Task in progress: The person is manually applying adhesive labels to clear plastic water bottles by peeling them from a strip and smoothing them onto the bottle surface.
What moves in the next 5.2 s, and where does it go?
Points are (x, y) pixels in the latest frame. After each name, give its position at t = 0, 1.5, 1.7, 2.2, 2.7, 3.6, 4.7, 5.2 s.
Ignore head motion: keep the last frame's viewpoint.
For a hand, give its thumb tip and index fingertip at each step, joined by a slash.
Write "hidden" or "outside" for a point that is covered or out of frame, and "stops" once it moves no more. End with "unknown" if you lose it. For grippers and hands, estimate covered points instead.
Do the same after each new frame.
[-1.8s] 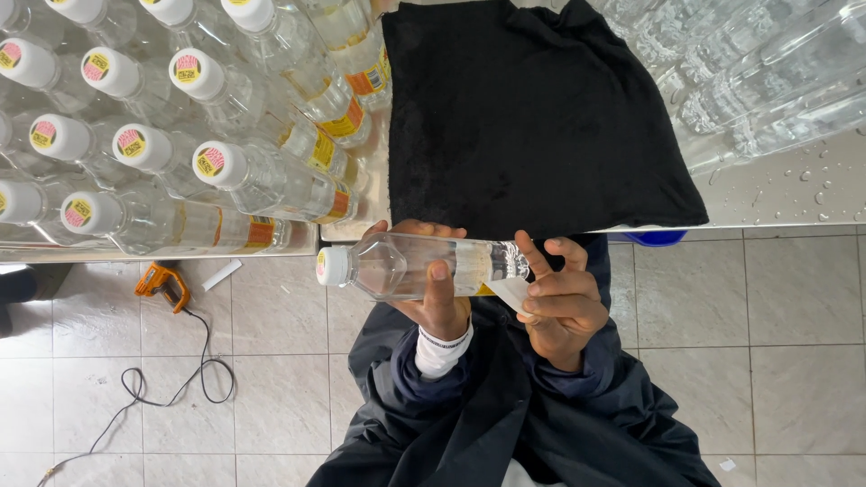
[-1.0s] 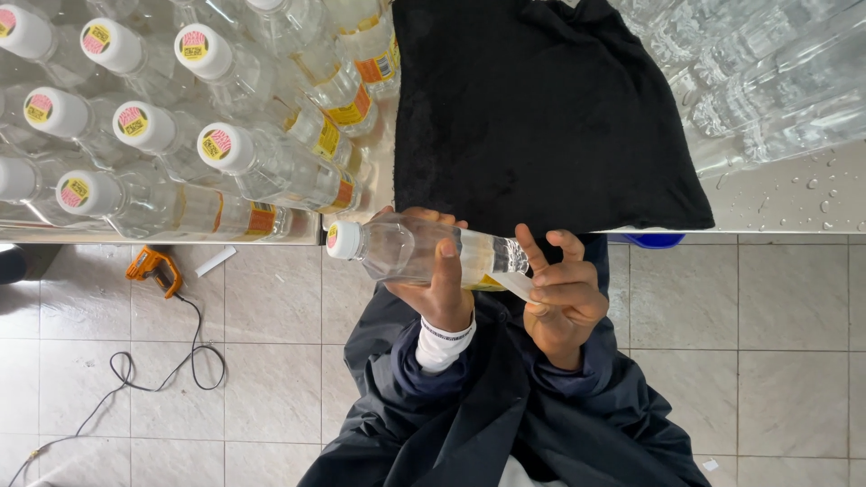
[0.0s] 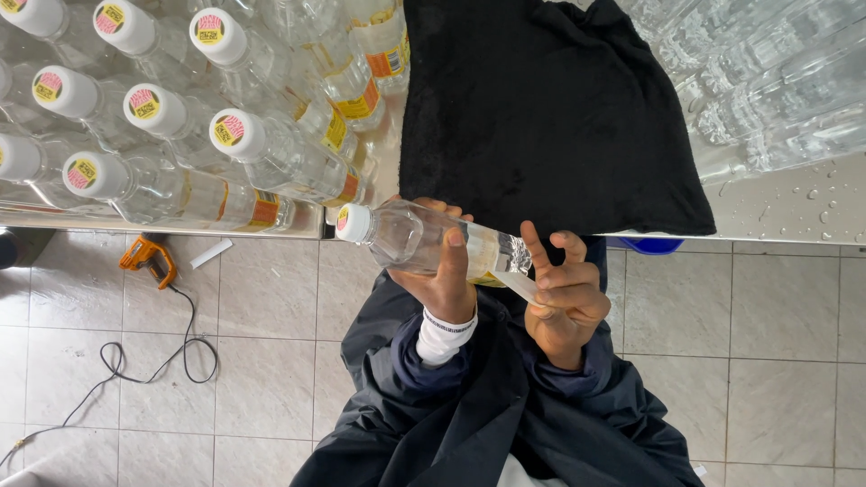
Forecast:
clear plastic water bottle: (433, 243) (449, 242) (450, 244) (451, 252) (449, 255) (479, 312) (398, 147) (344, 110)
yellow adhesive label: (492, 264) (509, 268) (510, 267) (512, 272) (490, 275) (522, 310) hidden hidden
left hand: (455, 231)/(397, 197) (466, 218)/(427, 202) (470, 220)/(428, 201) (465, 240)/(424, 198) (465, 234)/(428, 203) (502, 374)/(498, 295) (359, 270)/(298, 240) (407, 245)/(404, 230)
right hand: (537, 308)/(539, 302) (534, 233)/(544, 230) (531, 229)/(538, 227) (555, 221)/(606, 184) (472, 290)/(501, 238) (513, 267)/(520, 189) (381, 192)/(401, 145) (399, 170)/(426, 89)

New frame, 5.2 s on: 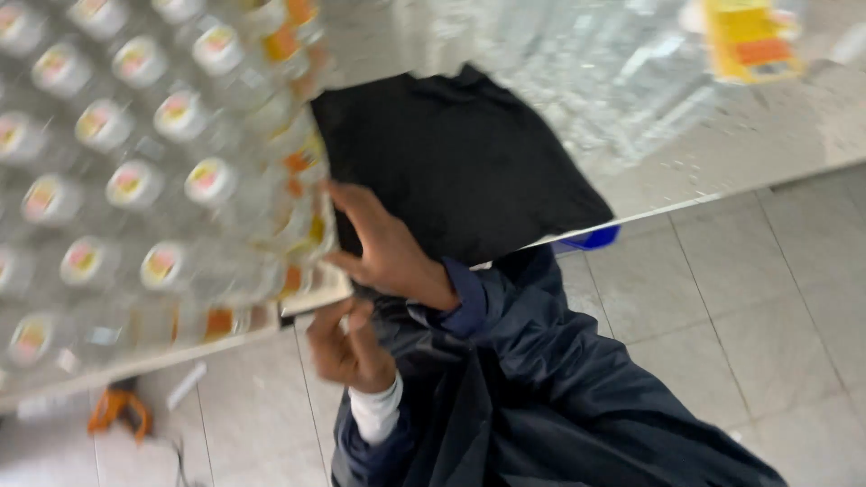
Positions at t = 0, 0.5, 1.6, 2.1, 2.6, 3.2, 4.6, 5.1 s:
clear plastic water bottle: hidden (670, 111) (402, 180) (504, 149) (442, 197) stops
stack of yellow labels: (748, 30) (748, 30) (748, 30) (748, 30) (748, 30) (580, 108) (523, 183) (523, 183)
yellow adhesive label: hidden hidden hidden hidden hidden hidden (434, 247) (406, 247)
left hand: (353, 320)/(348, 308) (429, 282)/(423, 267) (373, 296)/(348, 270) (433, 265)/(425, 239) (464, 270)/(437, 232) (460, 270)/(434, 232) (462, 314)/(463, 289) (446, 301)/(444, 305)
right hand: (329, 259)/(331, 189) (633, 119)/(674, 102) (375, 302)/(352, 277) (494, 208)/(538, 148) (594, 171)/(672, 130) (637, 196)/(613, 177) (486, 308)/(480, 291) (465, 310)/(488, 265)

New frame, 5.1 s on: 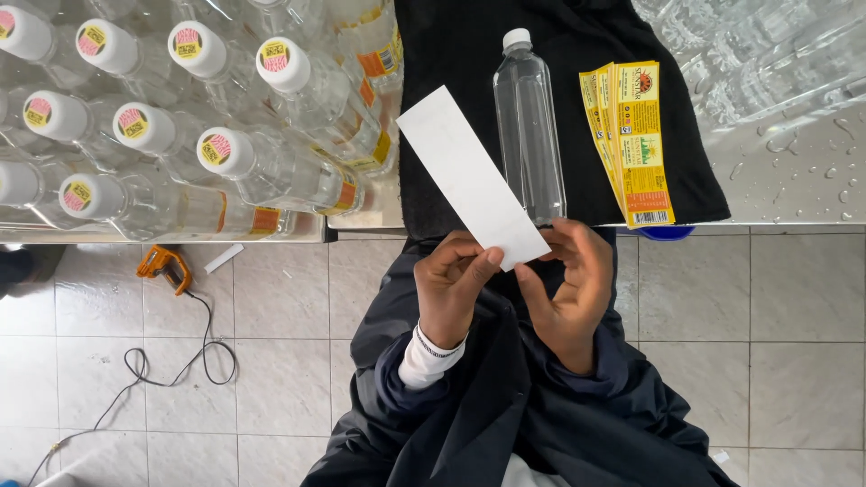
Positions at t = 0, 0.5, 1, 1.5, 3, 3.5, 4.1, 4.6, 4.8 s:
yellow adhesive label: (474, 179) (448, 227) (455, 196) (557, 216) (532, 253) (501, 292) (589, 345) (548, 330) (540, 303)
white label backing strip: hidden hidden (536, 261) (534, 289) (545, 239) (774, 235) hidden hidden hidden
left hand: (499, 250)/(495, 254) (519, 274)/(513, 264) (498, 262)/(496, 251) (488, 273)/(498, 280) (521, 306)/(509, 298) (419, 316)/(424, 281) (537, 363)/(537, 322) (514, 363)/(514, 339) (514, 352)/(509, 336)
right hand: (518, 266)/(561, 225) (509, 273)/(522, 242) (544, 260)/(532, 253) (560, 284)/(544, 283) (559, 273)/(548, 261) outside/(865, 241) (676, 205)/(651, 206) (631, 318)/(563, 301) (607, 317)/(588, 284)

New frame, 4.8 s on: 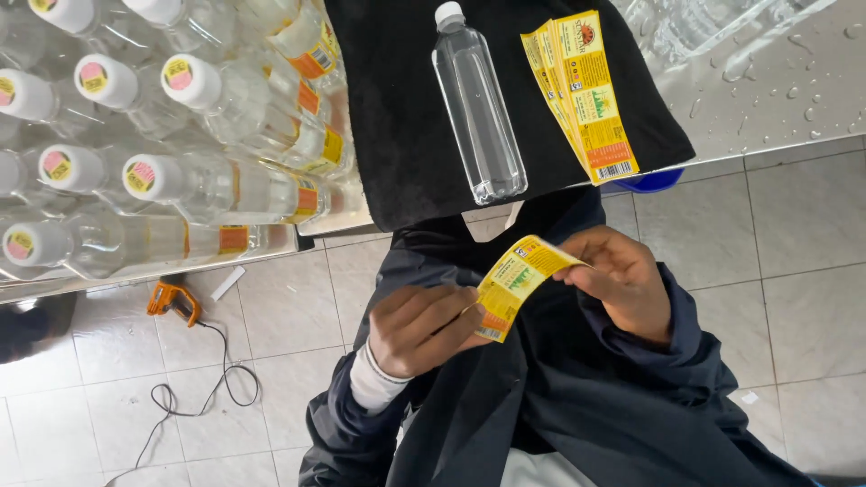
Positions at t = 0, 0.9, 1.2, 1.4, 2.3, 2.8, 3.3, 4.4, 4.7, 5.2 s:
yellow adhesive label: (518, 275) (537, 259) (522, 177) (494, 142) (493, 163) (494, 163) (497, 161) (495, 160) (494, 150) (502, 145)
left hand: (495, 327)/(487, 312) (486, 281)/(480, 273) (420, 210)/(414, 209) (407, 180)/(402, 187) (414, 202)/(404, 208) (417, 203)/(406, 209) (421, 204)/(411, 212) (437, 209)/(425, 211) (434, 196)/(430, 198) (450, 170)/(441, 173)
right hand: (589, 277)/(567, 248) (550, 260)/(551, 186) (599, 155)/(617, 126) (577, 110)/(601, 76) (572, 129)/(588, 105) (569, 131)/(589, 109) (568, 129)/(591, 112) (476, 86)/(501, 28) (558, 93)/(562, 72) (567, 106)/(587, 62)

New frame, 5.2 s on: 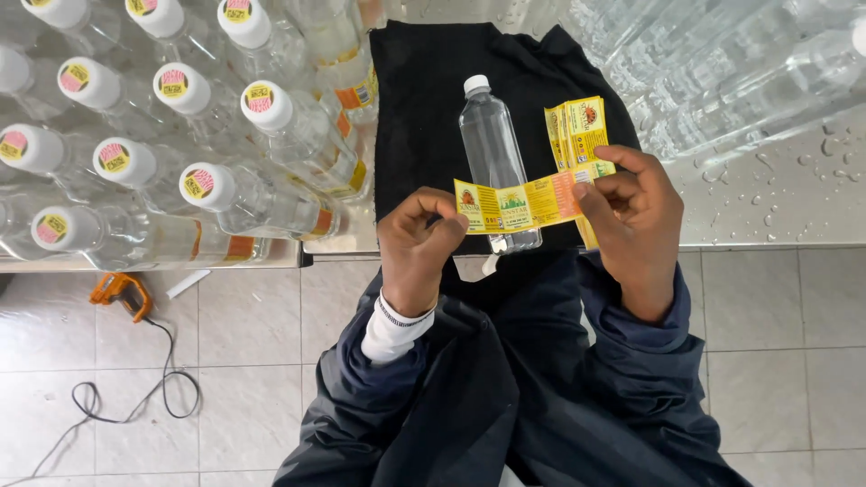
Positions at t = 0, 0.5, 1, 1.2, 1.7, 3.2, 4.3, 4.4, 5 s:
clear plastic water bottle: (497, 165) (496, 183) (495, 197) (496, 193) (483, 181) (474, 168) (481, 172) stops
yellow adhesive label: (517, 207) (509, 216) (507, 231) (511, 236) (496, 231) (487, 232) (479, 236) stops
left hand: (467, 221)/(458, 222) (470, 208)/(466, 205) (462, 225)/(456, 220) (472, 237)/(467, 232) (463, 269)/(452, 274) (434, 296)/(424, 293) (423, 294)/(413, 287) (422, 293)/(412, 287) (416, 287)/(409, 280)
right hand: (578, 184)/(600, 151) (560, 182)/(571, 153) (571, 215)/(575, 187) (568, 222)/(574, 199) (560, 231)/(573, 214) (552, 226)/(562, 215) (549, 222)/(556, 212) stops

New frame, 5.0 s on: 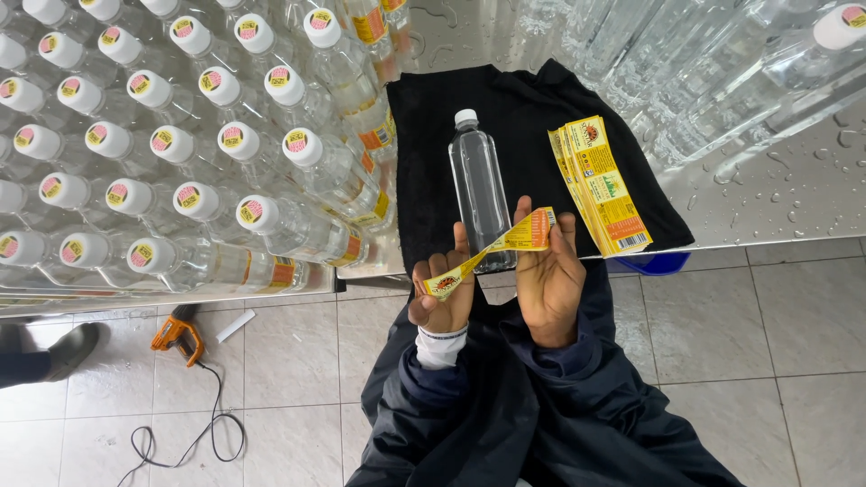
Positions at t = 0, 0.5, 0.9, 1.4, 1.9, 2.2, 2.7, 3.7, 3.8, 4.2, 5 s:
yellow adhesive label: (490, 249) (496, 255) (499, 256) (513, 244) (504, 227) (502, 229) (501, 231) (501, 230) (501, 230) (501, 231) (497, 219)
left hand: (435, 300)/(429, 295) (438, 298)/(433, 294) (434, 295)/(433, 291) (429, 270)/(422, 270) (429, 245)/(422, 254) (427, 250)/(422, 260) (426, 256)/(422, 263) (428, 255)/(422, 262) stops
right hand: (557, 229)/(562, 221) (569, 233)/(575, 228) (571, 235)/(579, 229) (600, 235)/(624, 229) (588, 206)/(608, 213) (582, 208)/(603, 219) (575, 208)/(595, 212) (572, 204)/(596, 210) (572, 204)/(595, 210) (570, 207)/(596, 209) (513, 204)/(497, 219)

